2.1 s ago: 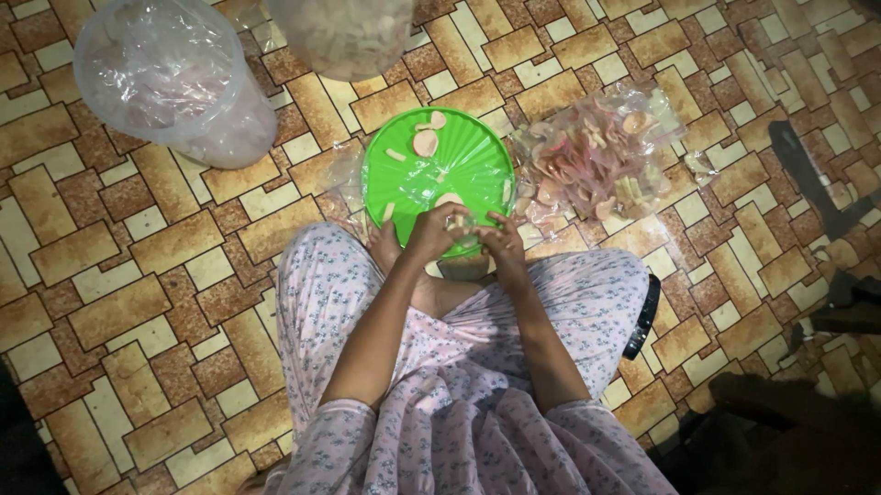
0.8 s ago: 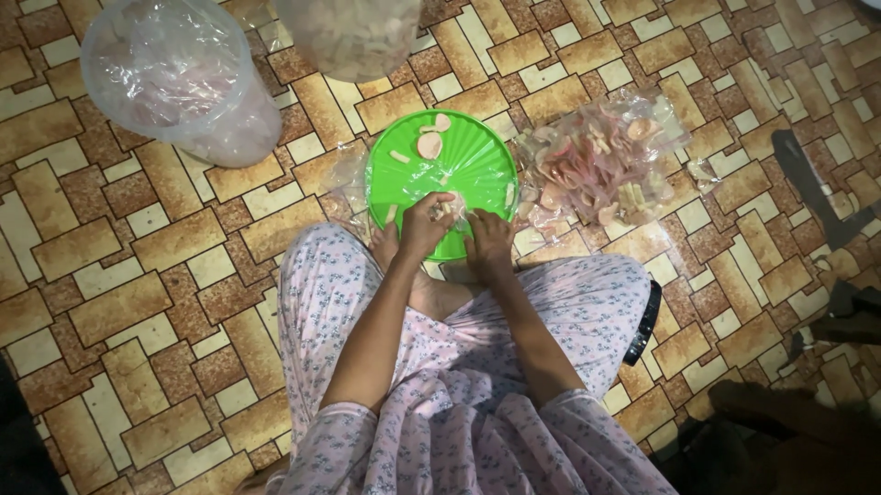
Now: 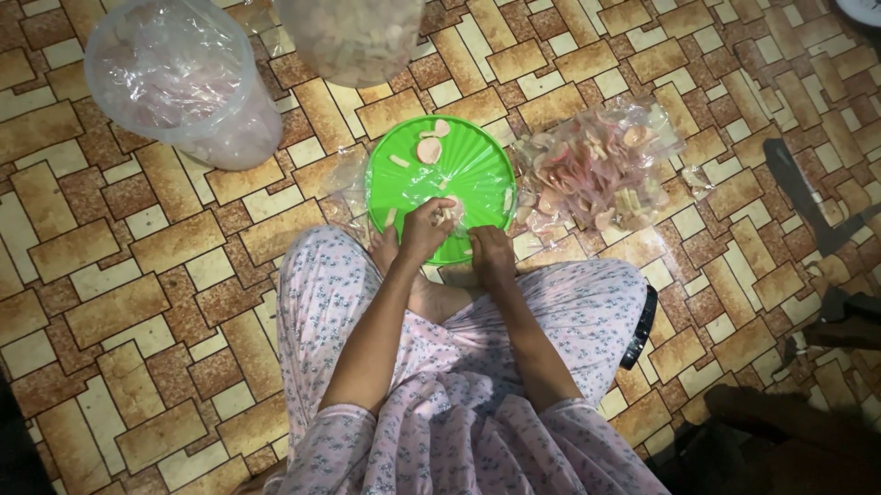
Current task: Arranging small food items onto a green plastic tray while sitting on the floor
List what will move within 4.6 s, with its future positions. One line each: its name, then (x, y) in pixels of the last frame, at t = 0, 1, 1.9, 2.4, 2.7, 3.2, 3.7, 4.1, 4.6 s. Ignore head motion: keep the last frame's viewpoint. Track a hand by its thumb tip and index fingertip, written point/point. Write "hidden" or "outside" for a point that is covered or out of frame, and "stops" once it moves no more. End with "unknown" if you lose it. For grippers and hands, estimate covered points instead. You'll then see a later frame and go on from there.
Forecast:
small clear packet of snack sticks: (449, 214) (467, 230) (468, 236) stops
left hand: (454, 224)/(457, 203) (465, 236)/(472, 217) (472, 244)/(475, 223) (472, 246)/(474, 224) (473, 248)/(475, 226) (474, 248)/(477, 226) (473, 249)/(477, 227) (470, 248)/(470, 205) (471, 251)/(468, 207)
right hand: (470, 235)/(468, 231) (492, 235)/(497, 224) (481, 241)/(486, 228) (483, 237)/(485, 229) (478, 241)/(488, 226) (476, 242)/(490, 222) (477, 239)/(493, 222) (480, 239)/(493, 223) (477, 242)/(486, 224)

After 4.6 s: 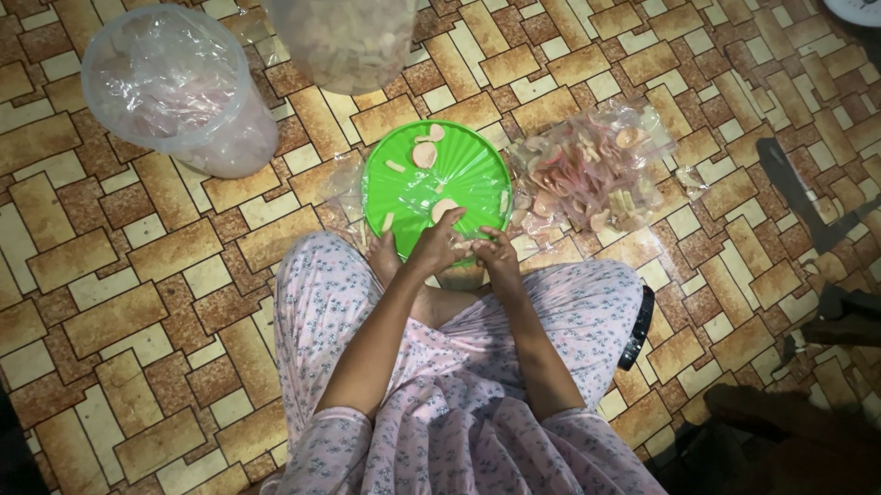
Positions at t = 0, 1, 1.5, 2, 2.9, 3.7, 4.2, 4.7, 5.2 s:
small clear packet of snack sticks: (464, 243) (465, 245) (464, 246) (465, 246) (464, 245) (463, 242) (458, 235) (438, 212) (442, 208)
left hand: (467, 255)/(464, 211) (468, 249)/(465, 214) (462, 250)/(468, 214) (460, 247)/(468, 215) (469, 254)/(478, 234) (463, 251)/(473, 233) (460, 241)/(468, 223) (444, 216)/(441, 195) (445, 212)/(442, 192)
right hand: (473, 246)/(482, 228) (470, 247)/(480, 228) (472, 246)/(483, 228) (475, 242)/(486, 225) (479, 241)/(487, 224) (481, 240)/(486, 225) (488, 237)/(494, 224) (504, 222)/(505, 214) (500, 218)/(504, 203)

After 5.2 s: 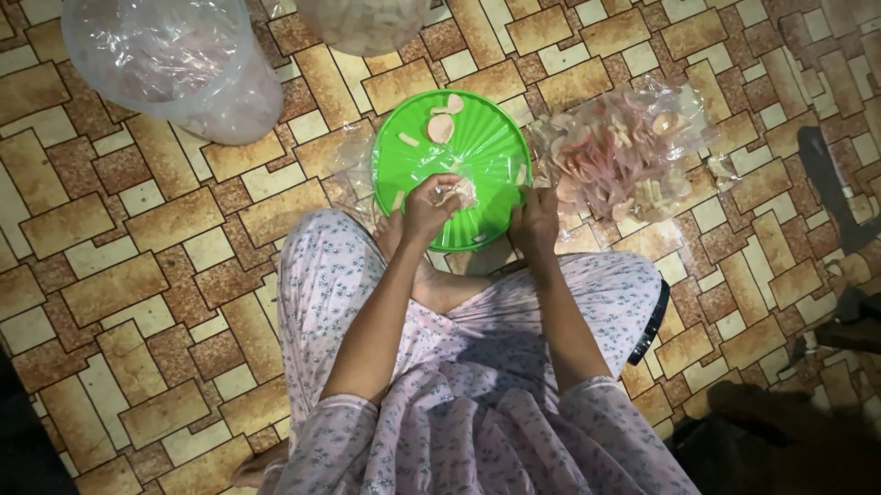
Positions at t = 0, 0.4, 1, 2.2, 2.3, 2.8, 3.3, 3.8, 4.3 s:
small clear packet of snack sticks: (457, 194) (457, 193) (456, 196) (472, 225) (472, 226) (477, 230) (480, 226) stops
pale snack stick: (522, 176) (522, 176) (511, 185) (489, 221) (487, 224) (487, 224) (498, 220) stops
left hand: (460, 199)/(457, 177) (461, 199)/(459, 179) (464, 201)/(461, 180) (475, 232)/(481, 213) (476, 234)/(483, 215) (483, 232)/(485, 220) (480, 231)/(486, 217) (481, 220)/(483, 198) (486, 223)/(487, 201)
right hand: (516, 204)/(521, 188) (512, 198)/(526, 180) (515, 203)/(520, 195) (496, 235)/(497, 225) (492, 237)/(494, 227) (493, 240)/(494, 227) (498, 232)/(502, 223) stops

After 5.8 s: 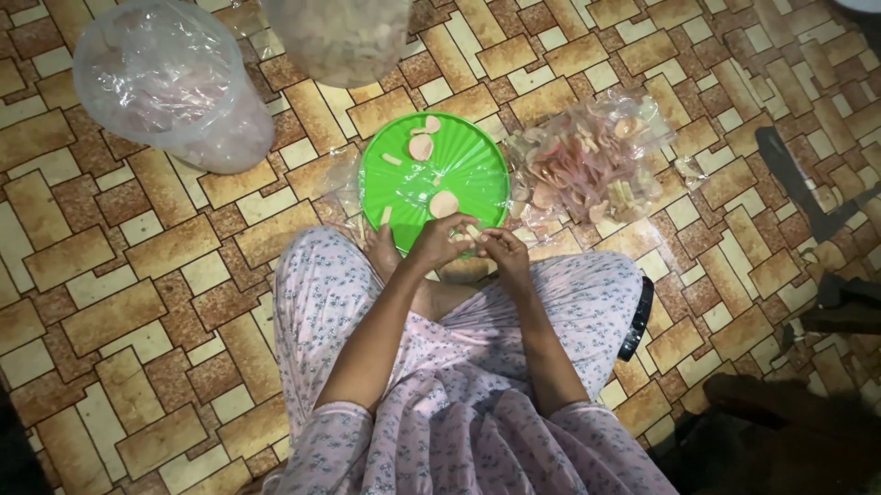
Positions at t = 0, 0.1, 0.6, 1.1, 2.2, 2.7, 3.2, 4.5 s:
left hand: (470, 246)/(478, 222) (471, 248)/(479, 221) (469, 246)/(468, 200) (469, 247)/(465, 206) (469, 240)/(469, 232) stops
right hand: (482, 234)/(483, 228) (481, 235)/(483, 228) (485, 234)/(488, 229) (486, 234)/(488, 230) (468, 247)/(475, 231) (468, 248)/(475, 231) (468, 245)/(470, 238) (472, 242)/(476, 246)

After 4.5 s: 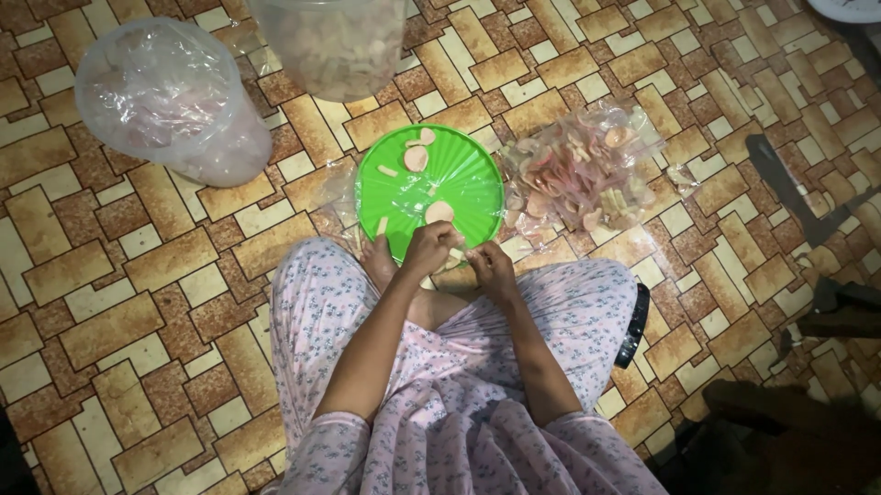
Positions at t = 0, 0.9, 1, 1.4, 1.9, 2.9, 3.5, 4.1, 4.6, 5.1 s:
small clear packet of snack sticks: (458, 253) (458, 256) (459, 256) (462, 250) (462, 249) (465, 247) (475, 246) (640, 230) (616, 208) (615, 207)
left hand: (462, 239)/(459, 242) (458, 240)/(460, 247) (461, 243)/(462, 247) (469, 267)/(464, 246) (471, 259)/(465, 244) (452, 244)/(456, 228) (455, 236)/(455, 215) (443, 229)/(445, 214) (441, 226)/(442, 214) (414, 208)/(418, 201)
right hand: (468, 252)/(472, 255) (461, 257)/(465, 251) (464, 256)/(466, 253) (475, 248)/(475, 247) (474, 247)/(475, 245) (484, 242)/(487, 244) (501, 246)/(498, 249) (652, 243)/(657, 248) (624, 215)/(635, 208) (521, 233)/(524, 225)

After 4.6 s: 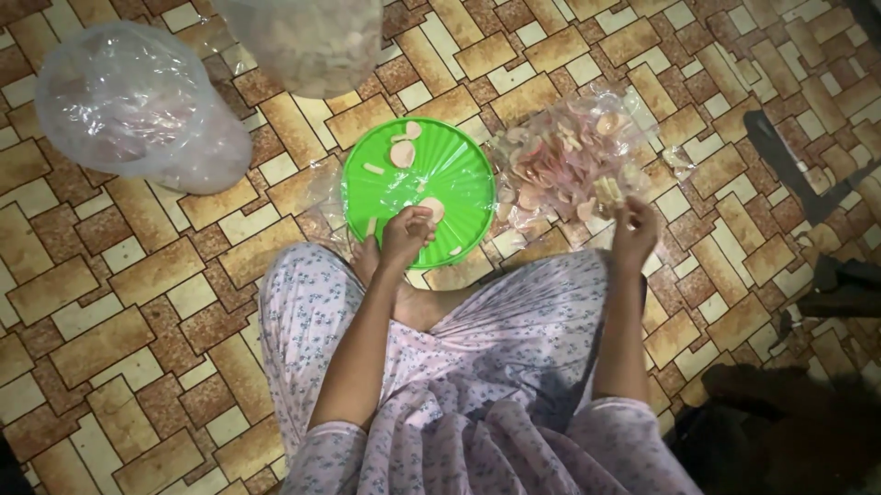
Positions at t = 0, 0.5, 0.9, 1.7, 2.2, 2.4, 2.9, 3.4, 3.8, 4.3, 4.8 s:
small empty clear plastic bag: hidden hidden hidden (324, 188) (286, 181) (283, 180) (428, 222) (447, 243) (444, 246) (442, 245) (463, 254)
left hand: (430, 225)/(431, 213) (401, 209)/(405, 202) (292, 191)/(282, 176) (337, 208)/(314, 187) (287, 187)/(282, 178) (289, 179)/(287, 175) (434, 224)/(424, 219) (451, 236)/(446, 228) (434, 234)/(430, 221) (420, 232)/(419, 217) (460, 253)/(459, 247)
right hand: (619, 206)/(630, 198) (513, 229)/(516, 220) (513, 224)/(515, 215) (508, 227)/(509, 221) (508, 229)/(509, 221) (507, 229)/(508, 221) (471, 253)/(466, 240) (461, 256)/(462, 249) (461, 255)/(462, 246) (465, 251)/(464, 244) (467, 249)/(469, 245)

